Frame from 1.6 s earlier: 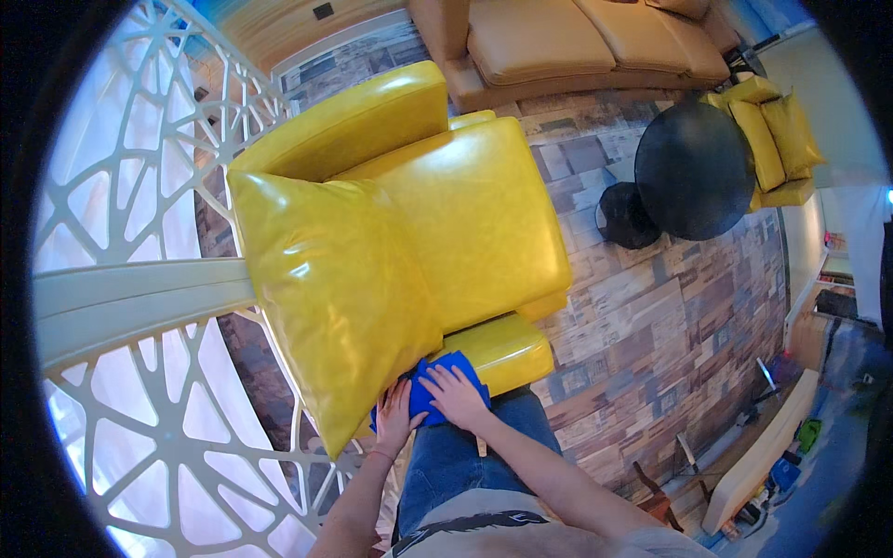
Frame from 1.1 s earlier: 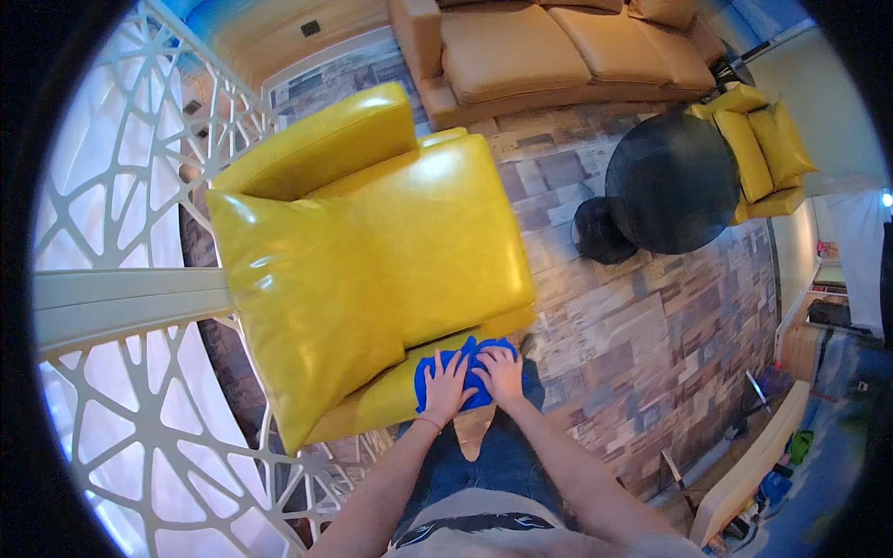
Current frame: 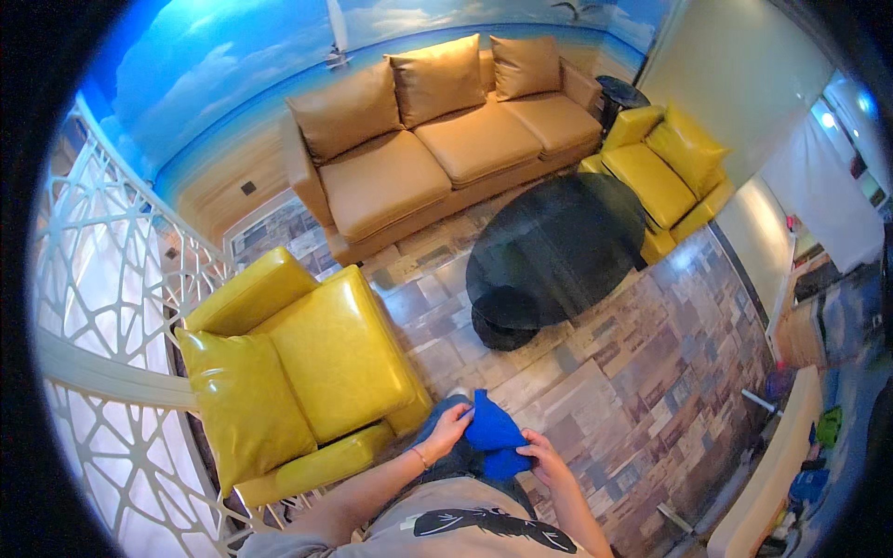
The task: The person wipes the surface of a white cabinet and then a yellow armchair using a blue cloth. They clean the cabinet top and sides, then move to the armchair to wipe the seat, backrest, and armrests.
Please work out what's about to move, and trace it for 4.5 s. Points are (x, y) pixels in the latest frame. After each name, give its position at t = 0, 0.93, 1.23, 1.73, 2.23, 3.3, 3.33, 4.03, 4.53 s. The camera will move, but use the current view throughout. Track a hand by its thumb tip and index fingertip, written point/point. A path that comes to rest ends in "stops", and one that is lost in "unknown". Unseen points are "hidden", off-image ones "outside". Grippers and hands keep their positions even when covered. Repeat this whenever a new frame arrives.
blue cleaning cloth: (497, 437) (428, 271) (389, 239) (350, 179) (332, 190) (265, 274) (262, 274) (237, 302) (209, 325)
left hand: (474, 410)/(479, 414) (423, 263)/(425, 262) (387, 235)/(385, 235) (351, 199)/(348, 207) (333, 225)/(332, 230) (265, 305)/(259, 315) (262, 302)/(254, 314) (242, 292)/(234, 306) (208, 318)/(204, 330)
right hand: (517, 445)/(516, 440) (443, 291)/(428, 261) (408, 245)/(399, 237) (350, 159)/(355, 159) (329, 162)/(331, 167) (256, 252)/(256, 253) (252, 256)/(249, 255) (243, 291)/(233, 292) (209, 319)/(198, 320)

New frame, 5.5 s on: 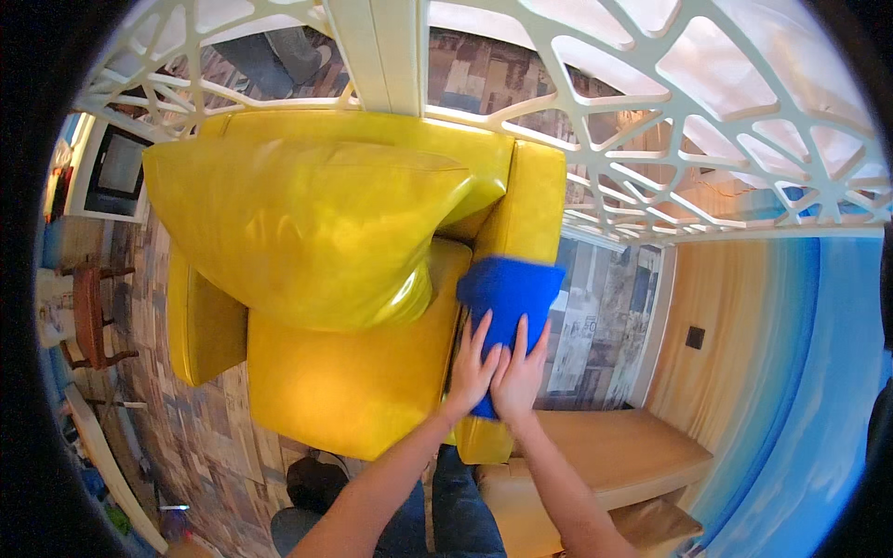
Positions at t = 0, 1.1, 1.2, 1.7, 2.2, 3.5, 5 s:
blue cleaning cloth: (508, 314) (485, 381) (497, 356) (494, 380) (513, 297) (481, 425) (474, 416)
left hand: (498, 349)/(484, 313) (485, 408)/(477, 386) (501, 370)/(488, 345) (496, 399)/(492, 370) (531, 324)/(542, 292) (481, 424)/(492, 401) (475, 427)/(494, 414)
right hand: (504, 348)/(524, 320) (486, 424)/(505, 398) (503, 385)/(528, 358) (504, 411)/(524, 388) (519, 341)/(515, 330) (472, 433)/(478, 418) (462, 410)/(466, 390)

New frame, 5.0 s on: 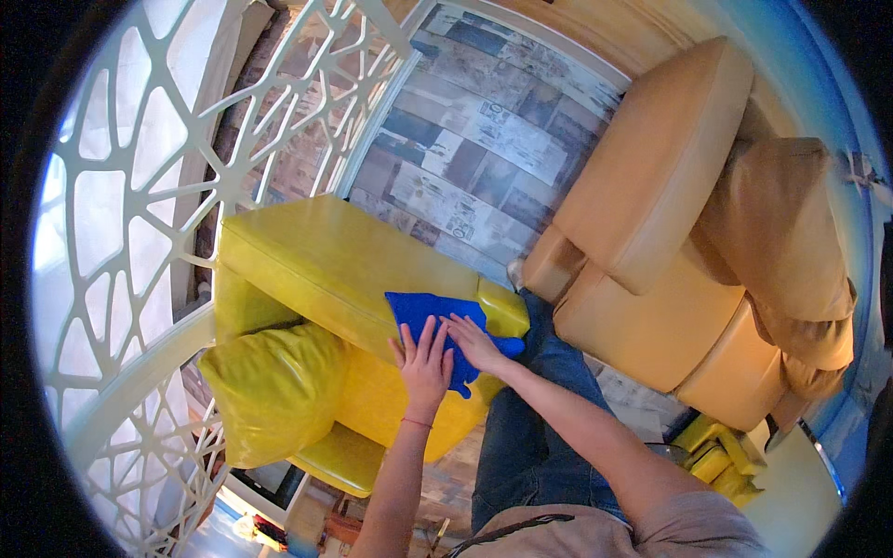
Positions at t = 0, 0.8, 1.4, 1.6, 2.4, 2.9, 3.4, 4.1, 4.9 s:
blue cleaning cloth: (446, 335) (445, 332) (436, 338) (436, 333) (637, 236) (633, 228) (637, 217) stops
left hand: (441, 349)/(440, 324) (463, 361)/(441, 338) (443, 376)/(406, 358) (453, 375)/(416, 359) (629, 261)/(635, 226) (641, 239)/(652, 203) (647, 223)/(660, 195) stops
right hand: (441, 338)/(435, 318) (478, 331)/(461, 335) (475, 319)/(449, 327) (468, 321)/(469, 325) (647, 263)/(669, 238) (660, 218)/(668, 191) (660, 195)/(668, 170) (653, 197)/(659, 177) (650, 199)/(657, 179)

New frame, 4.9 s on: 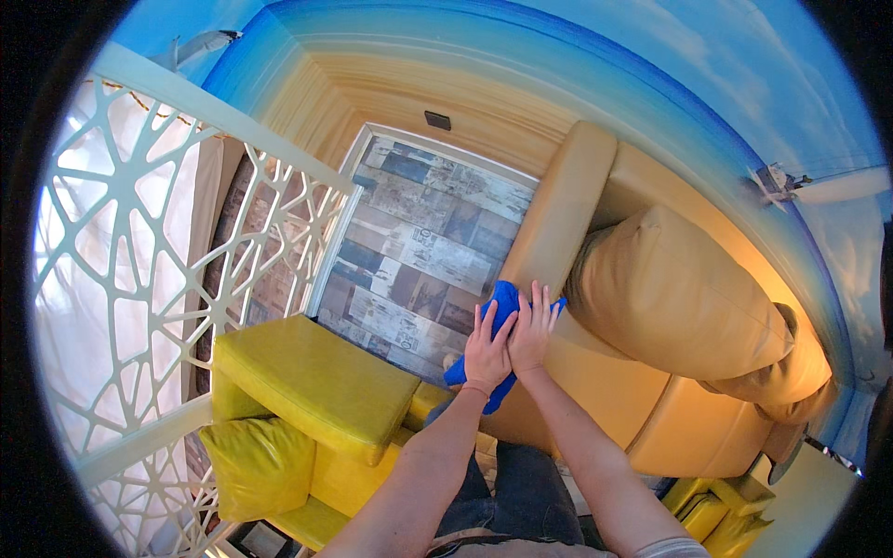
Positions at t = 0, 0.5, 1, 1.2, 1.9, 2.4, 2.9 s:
left hand: (509, 336)/(515, 312) (507, 338)/(514, 314) (509, 338)/(515, 313) (509, 338)/(516, 314) (510, 338)/(514, 314) (506, 338)/(510, 315) (510, 355)/(517, 333)
right hand: (516, 312)/(521, 293) (513, 314)/(519, 294) (516, 311)/(521, 295) (517, 312)/(522, 295) (516, 313)/(520, 296) (510, 317)/(515, 300) (516, 334)/(519, 318)

